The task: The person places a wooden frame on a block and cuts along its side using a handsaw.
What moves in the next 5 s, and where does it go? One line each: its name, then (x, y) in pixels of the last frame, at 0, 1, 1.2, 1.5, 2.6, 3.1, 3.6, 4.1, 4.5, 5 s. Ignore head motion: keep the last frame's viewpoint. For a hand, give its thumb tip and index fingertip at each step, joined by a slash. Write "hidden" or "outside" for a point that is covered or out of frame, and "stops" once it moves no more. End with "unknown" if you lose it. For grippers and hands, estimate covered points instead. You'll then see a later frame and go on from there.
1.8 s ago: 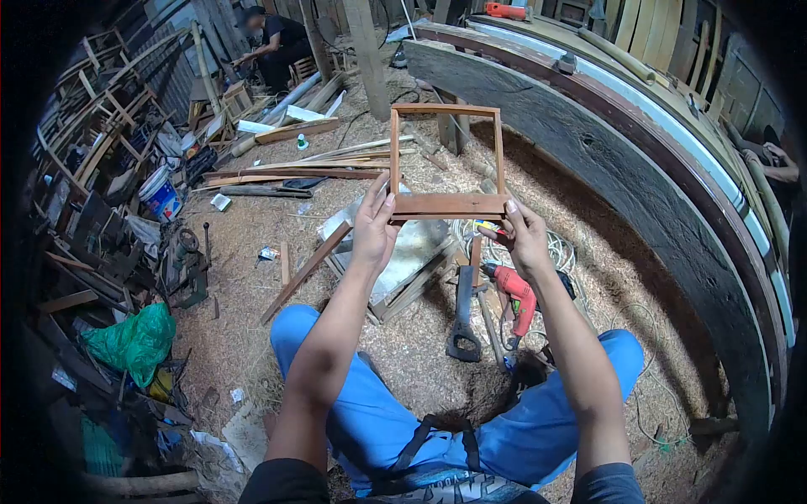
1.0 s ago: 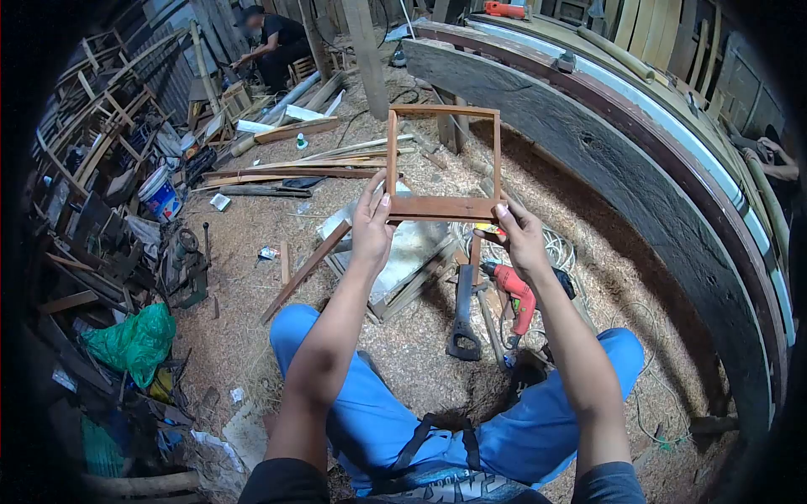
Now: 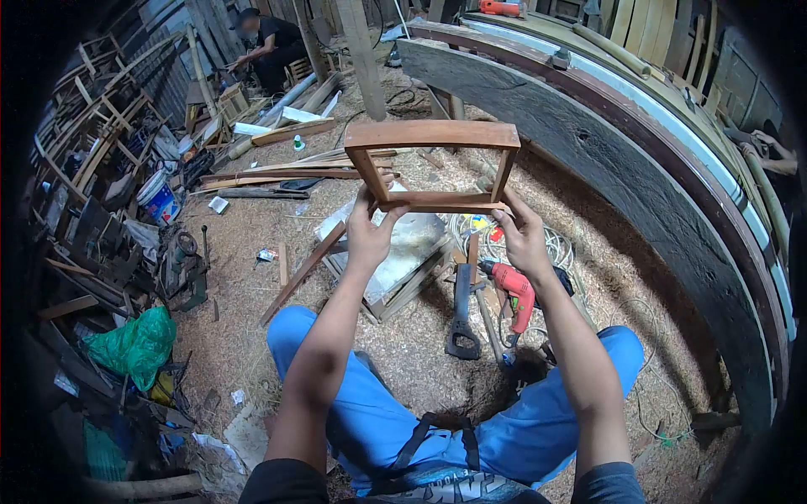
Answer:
rectangular wooden frame: (436, 169) (412, 199) (402, 218) (392, 227) (394, 233) stops
handsaw with dark handle: (462, 314) (462, 314) (462, 314) (462, 314) (462, 314) (459, 306) (459, 305) (442, 266) (448, 271) (446, 273)
left hand: (406, 201)/(388, 177) (378, 214)/(384, 223) (375, 228)/(378, 237) (373, 238)/(368, 245) (413, 269)/(413, 246) (420, 279)/(419, 249) (427, 279)/(422, 247) (430, 278)/(424, 246) (429, 277)/(426, 245) (424, 271)/(425, 247)
right hand: (494, 209)/(499, 182) (459, 226)/(461, 198) (444, 236)/(444, 217) (431, 242)/(431, 227) (455, 259)/(452, 248) (450, 335)/(452, 328) (450, 337)/(465, 311) (464, 301)/(463, 290) stops

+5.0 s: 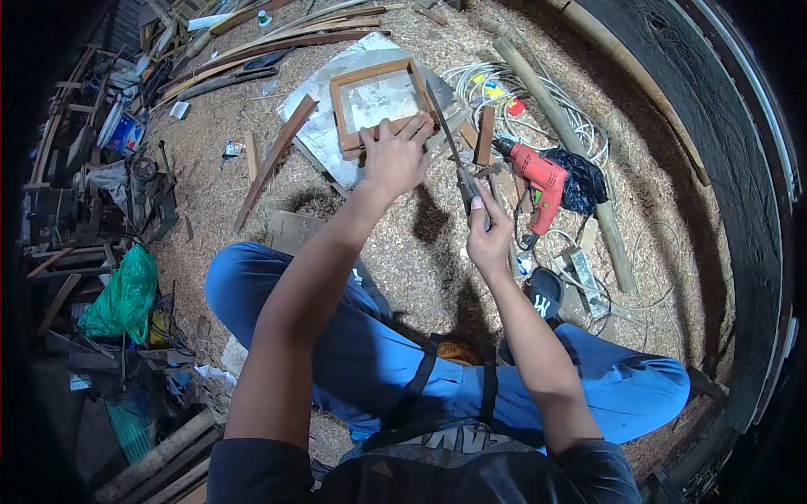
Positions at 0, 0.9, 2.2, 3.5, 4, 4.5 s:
handsaw with dark handle: (458, 160) (455, 159) (454, 152) (455, 157) (451, 144) (457, 162)
left hand: (425, 154)/(427, 120) (407, 100)/(402, 116) stops

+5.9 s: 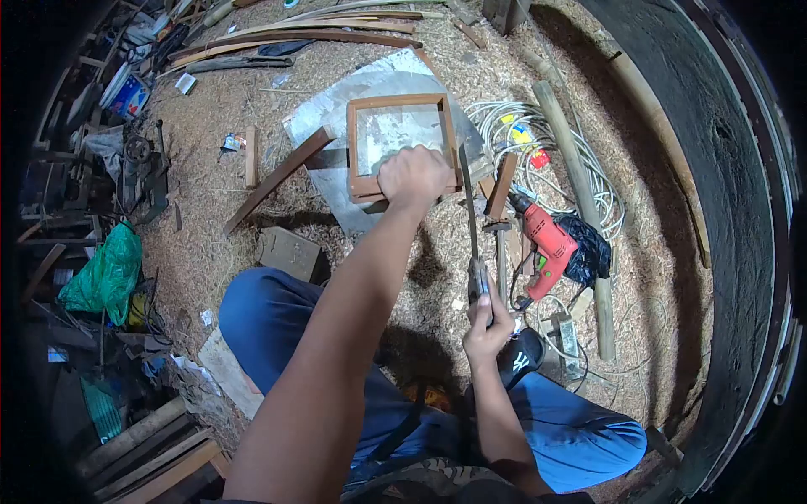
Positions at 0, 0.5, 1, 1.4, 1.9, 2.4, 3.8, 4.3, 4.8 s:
handsaw with dark handle: (473, 241) (480, 236) (476, 239) (476, 241) (473, 232) (475, 234) (474, 240) (472, 220) (474, 230)
right hand: (482, 289)/(484, 268) (491, 295)/(495, 272) (488, 298)/(492, 275) (488, 299)/(491, 277) (485, 288)/(489, 267) (486, 288)/(491, 266) (486, 290)/(488, 268) (484, 273)/(487, 252) (486, 286)/(488, 263)

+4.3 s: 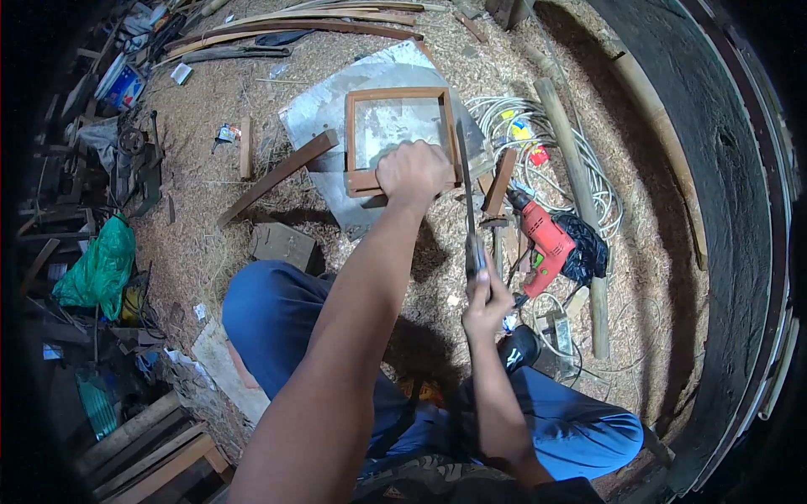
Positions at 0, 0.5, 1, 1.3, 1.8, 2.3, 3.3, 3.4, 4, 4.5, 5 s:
handsaw with dark handle: (470, 217) (473, 227) (472, 228) (471, 210) (485, 231) (477, 236) (472, 213) (472, 238) (471, 211) (471, 241) (471, 207)
right hand: (481, 271)/(485, 249) (483, 284)/(486, 261) (482, 278)/(487, 256) (487, 265)/(490, 244) (501, 287)/(501, 264) (493, 290)/(493, 268) (486, 268)/(486, 248) (485, 284)/(485, 263) (486, 269)/(489, 247) (484, 287)/(485, 265) (485, 264)/(488, 245)

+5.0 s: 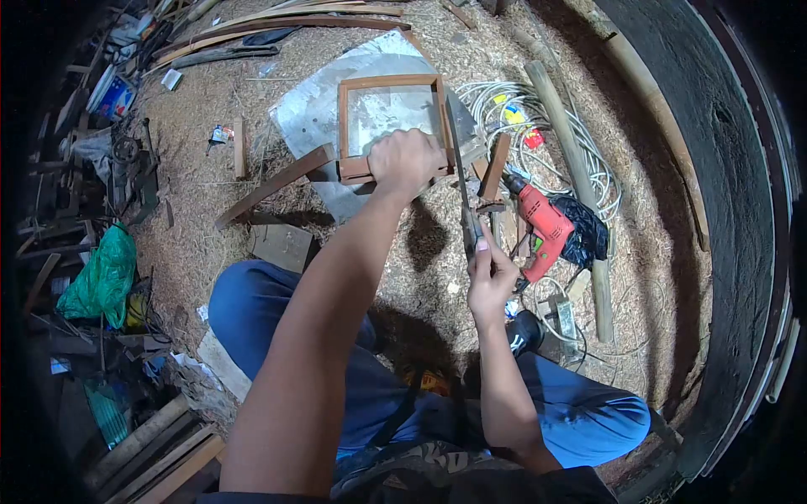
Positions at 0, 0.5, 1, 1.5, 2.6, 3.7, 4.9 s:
handsaw with dark handle: (464, 193) (469, 225) (471, 229) (468, 234) (471, 234) (464, 222) (463, 204)
left hand: (428, 136)/(417, 151) (426, 130)/(414, 144) (441, 147)/(422, 152) (446, 166)/(426, 152) (431, 135)/(420, 154) unknown
right hand: (481, 249)/(483, 230) (483, 270)/(484, 252) (485, 279)/(485, 260) (482, 284)/(482, 264) (483, 284)/(484, 265) (473, 265)/(473, 251) (471, 258)/(474, 241)

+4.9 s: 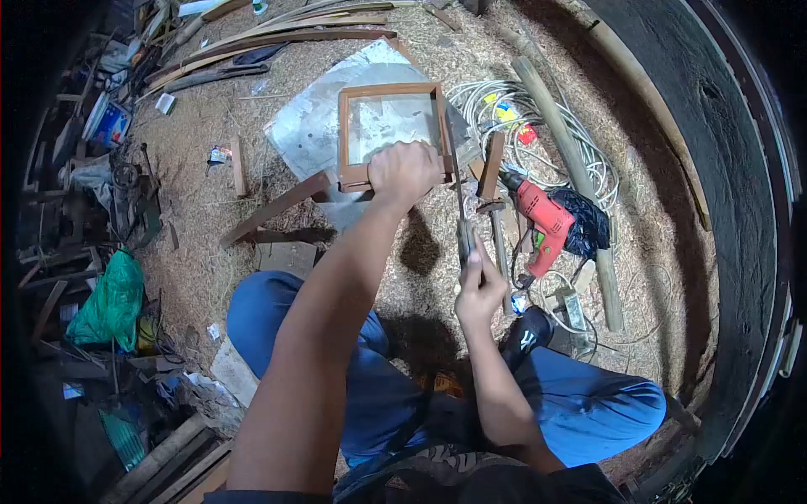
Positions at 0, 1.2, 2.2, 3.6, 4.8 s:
handsaw with dark handle: (462, 205) (462, 227) (463, 234) (462, 228) (499, 235)
left hand: (427, 145)/(418, 161) (428, 141)/(415, 160) (427, 140)/(415, 162) (427, 138)/(416, 157) (433, 177)/(421, 144)
right hand: (473, 258)/(475, 241) (474, 268)/(475, 249) (475, 273)/(474, 255) (473, 273)/(473, 254) (512, 285)/(513, 263)

